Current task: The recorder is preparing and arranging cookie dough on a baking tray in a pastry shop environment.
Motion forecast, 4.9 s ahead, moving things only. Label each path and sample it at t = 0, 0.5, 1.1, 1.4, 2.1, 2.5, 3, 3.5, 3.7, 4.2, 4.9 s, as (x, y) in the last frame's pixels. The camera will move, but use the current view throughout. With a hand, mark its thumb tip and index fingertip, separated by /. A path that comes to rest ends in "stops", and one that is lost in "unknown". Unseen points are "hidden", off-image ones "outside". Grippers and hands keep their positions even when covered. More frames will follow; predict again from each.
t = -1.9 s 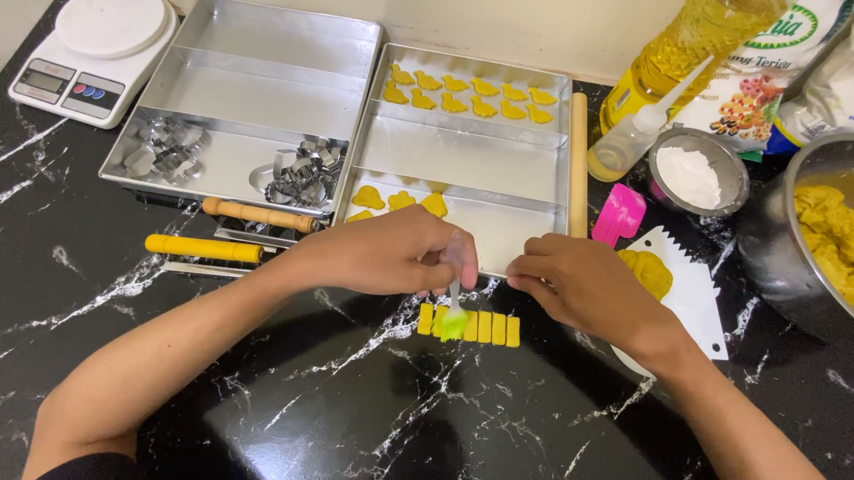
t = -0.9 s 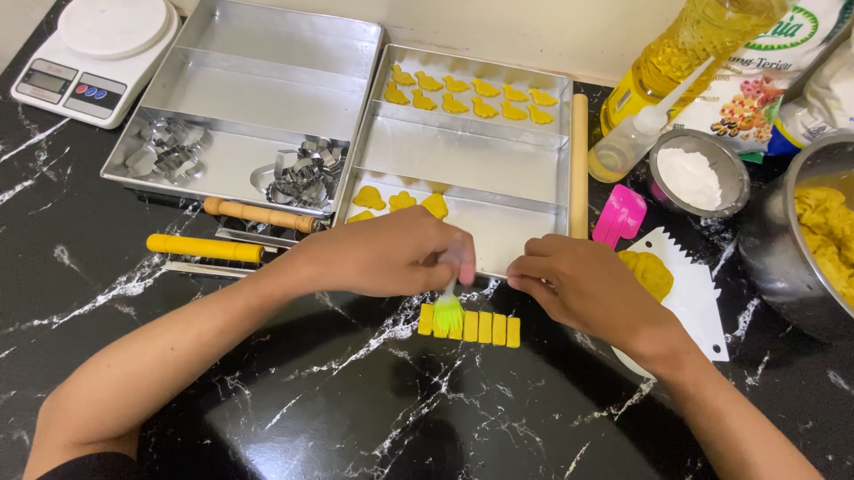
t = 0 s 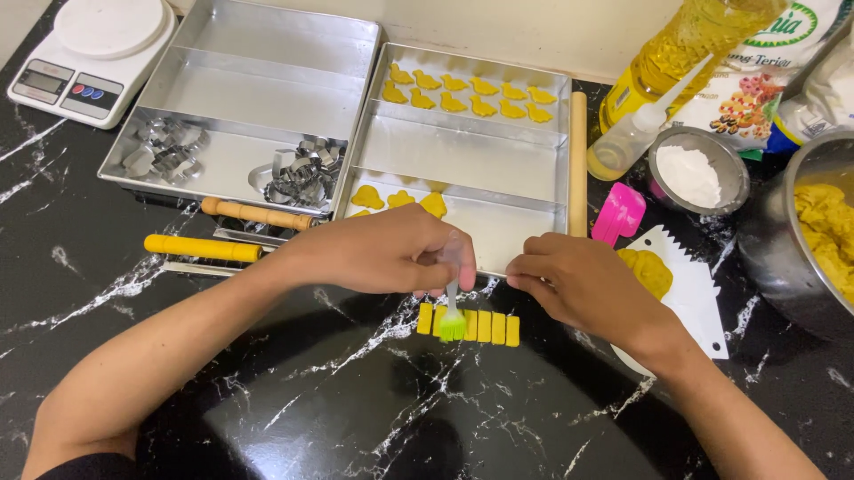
silicone pastry brush with green head and clear handle: (452, 304) (433, 274) (421, 315) (441, 316) (457, 306) (451, 308) (425, 302) (445, 300) (440, 311) stops
left hand: (447, 279)/(462, 288) (451, 253)/(432, 263) (436, 307)/(448, 315) (441, 308)/(460, 321) (446, 289)/(476, 306) (445, 296)/(474, 312) (433, 287)/(460, 304) (449, 290)/(471, 305) (444, 299)/(464, 318) (451, 304)/(468, 320) (450, 303)/(464, 319)

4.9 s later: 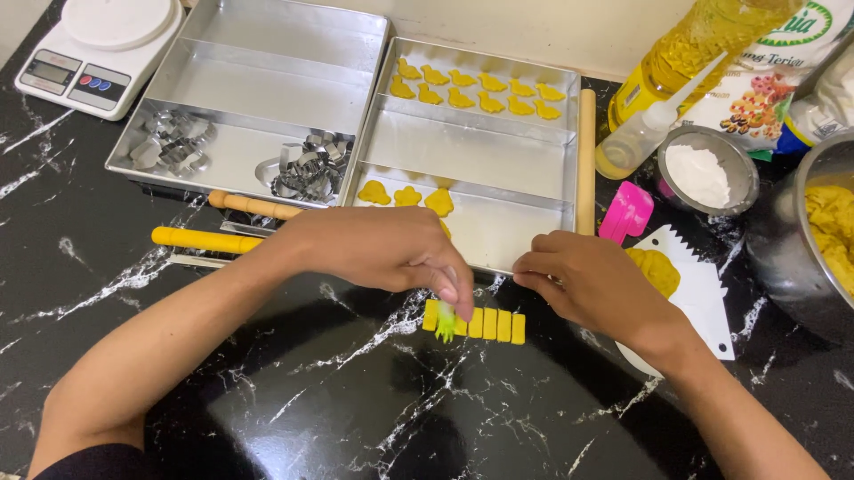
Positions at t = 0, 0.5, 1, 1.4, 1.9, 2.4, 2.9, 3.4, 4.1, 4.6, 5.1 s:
silicone pastry brush with green head and clear handle: (446, 311) (457, 307) (448, 303) (454, 308) (441, 310) (428, 308) (458, 305) (470, 308) (441, 308) (460, 306) (474, 306)
left hand: (456, 300)/(470, 317) (460, 296)/(484, 308) (451, 291)/(479, 308) (465, 302)/(483, 314) (448, 303)/(465, 317) (444, 299)/(461, 311) (444, 285)/(485, 311) (456, 291)/(488, 311) (442, 303)/(468, 319) (445, 289)/(480, 313) (460, 284)/(492, 311)
right hand: (523, 284)/(521, 275) (523, 284)/(521, 275) (523, 284)/(521, 275) (524, 283)/(522, 273) (527, 326)/(500, 283) (538, 328)/(516, 296) (541, 328)/(516, 295) (538, 330)/(515, 297) (535, 326)/(515, 289) stops

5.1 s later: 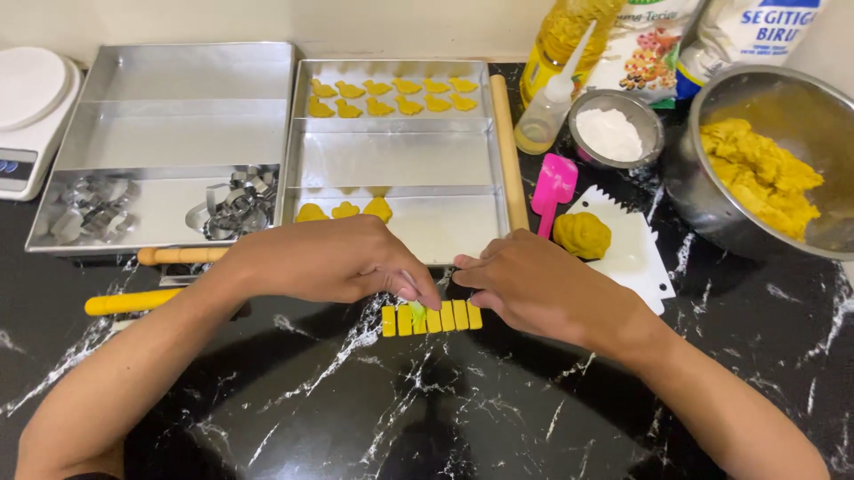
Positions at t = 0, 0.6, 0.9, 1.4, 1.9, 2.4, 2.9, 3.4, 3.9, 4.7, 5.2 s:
silicone pastry brush with green head and clear handle: (415, 304) (396, 302) (392, 301) (392, 299) (395, 293) (391, 294) (403, 305) (351, 318) (398, 286) (465, 272) (488, 210)
left hand: (397, 285)/(433, 305) (381, 284)/(417, 306) (392, 291)/(421, 306) (396, 295)/(422, 308) (382, 282)/(417, 299) (396, 288)/(423, 300) (396, 293)/(426, 307) (375, 309)/(394, 321) (413, 276)/(424, 272) (481, 253)/(469, 242) (359, 223)/(340, 183)
right hand: (478, 309)/(460, 282) (479, 310)/(455, 280) (479, 308)/(453, 280) (478, 306)/(455, 278) (477, 311)/(454, 283) (470, 308)/(450, 277) (472, 312)/(452, 282) (472, 310)/(450, 278) (469, 294)/(459, 263) (485, 240)/(497, 242) (530, 160)/(517, 170)

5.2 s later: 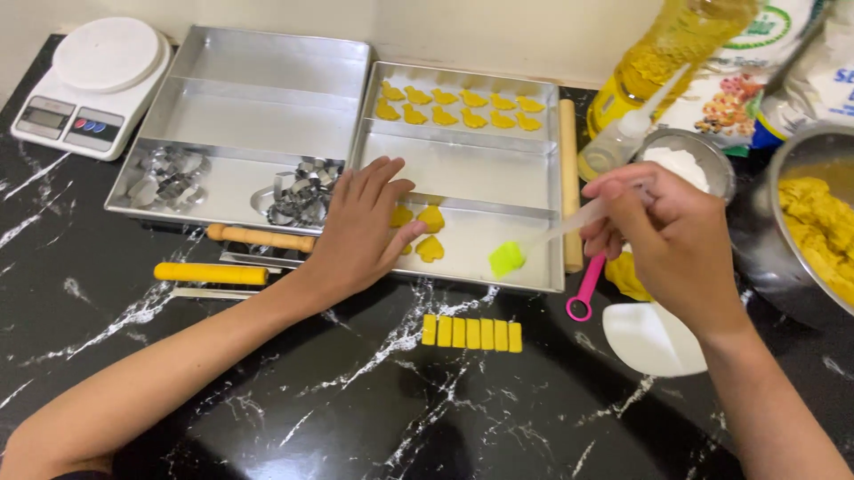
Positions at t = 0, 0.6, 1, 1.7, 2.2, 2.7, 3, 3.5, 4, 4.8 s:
silicone pastry brush with green head and clear handle: (558, 231) (419, 134) (397, 130) (397, 130) (417, 136) (519, 142) (531, 158) hidden hidden (393, 138)
left hand: (418, 226)/(405, 185) (415, 228)/(390, 186) (415, 228)/(392, 188) (415, 228)/(397, 191) (413, 225)/(400, 193) (412, 228)/(397, 191) (410, 227)/(396, 192) (409, 228)/(395, 191) (408, 228)/(394, 191) (400, 246)/(376, 192)
right hand: (611, 187)/(594, 194) (459, 109)/(456, 105) (428, 113)/(415, 115) (404, 119)/(418, 113) (429, 122)/(435, 126) (529, 117)/(536, 118) (532, 110)/(543, 114) (504, 125)/(507, 125) (505, 129)/(513, 128) (379, 109)/(387, 117)

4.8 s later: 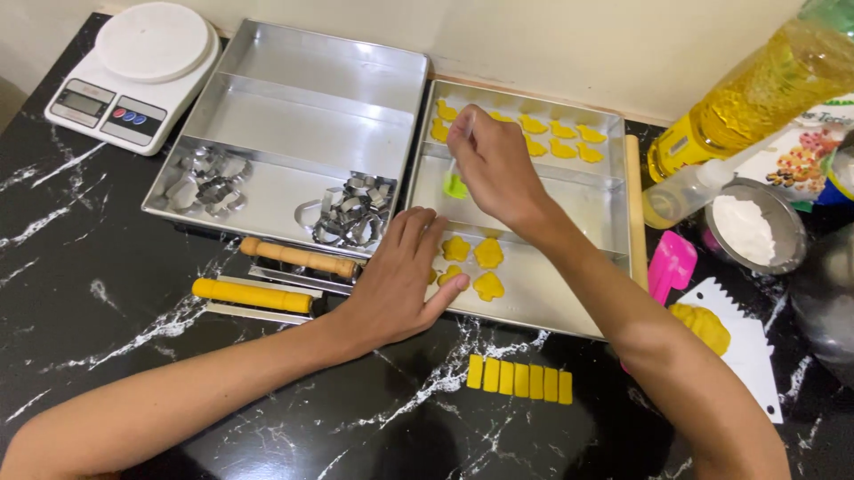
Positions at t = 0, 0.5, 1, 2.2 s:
silicone pastry brush with green head and clear handle: (462, 163) (462, 152) (455, 165) (622, 206)
right hand: (452, 132)/(457, 140) (481, 121)/(478, 130) (482, 138)/(477, 144) (623, 159)/(626, 163)

